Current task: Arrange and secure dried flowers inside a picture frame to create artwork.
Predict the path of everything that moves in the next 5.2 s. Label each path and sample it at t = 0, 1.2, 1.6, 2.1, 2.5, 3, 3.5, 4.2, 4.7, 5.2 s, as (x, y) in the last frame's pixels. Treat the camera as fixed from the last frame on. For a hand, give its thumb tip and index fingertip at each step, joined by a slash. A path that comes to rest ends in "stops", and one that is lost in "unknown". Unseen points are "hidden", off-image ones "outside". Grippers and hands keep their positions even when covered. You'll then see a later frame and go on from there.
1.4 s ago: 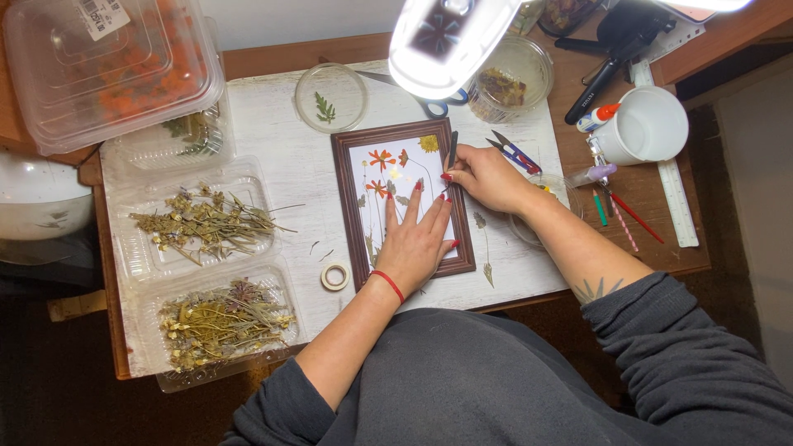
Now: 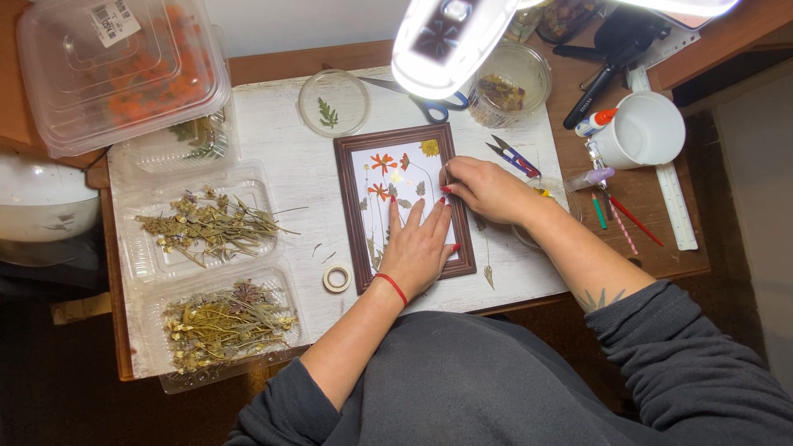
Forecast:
metal tweezers: (444, 177) (463, 153) (448, 171) (449, 170) (466, 166) (524, 215) (519, 215) (492, 186) stops
left hand: (454, 245)/(445, 205) (453, 248)/(443, 206) (455, 248)/(443, 209) (454, 249)/(443, 209) (454, 250)/(443, 209) (434, 248)/(419, 203) (403, 257)/(383, 212) (425, 276)/(422, 243) (429, 280)/(429, 249) (443, 284)/(446, 257)
right hand: (448, 190)/(456, 181) (455, 171)/(457, 166) (446, 184)/(456, 178) (445, 183)/(457, 180) (461, 183)/(466, 178) (510, 231)/(518, 235) (507, 229)/(514, 231) (472, 201)/(475, 202) stops

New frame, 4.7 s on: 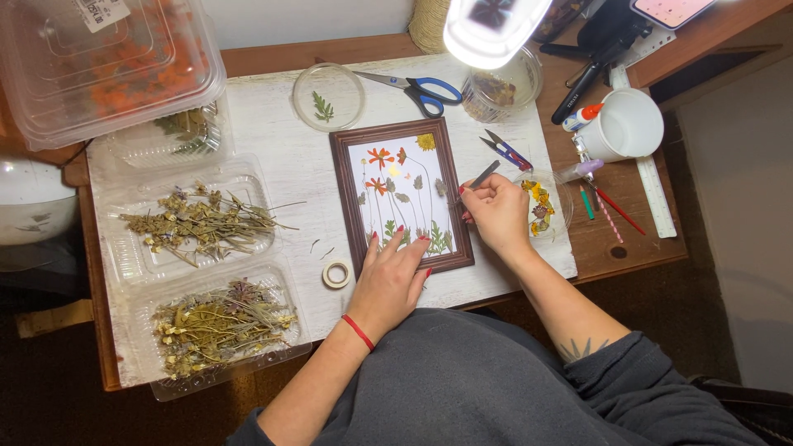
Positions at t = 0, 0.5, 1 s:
left hand: (424, 271)/(424, 240) (438, 275)/(441, 248) (445, 282)/(453, 248)

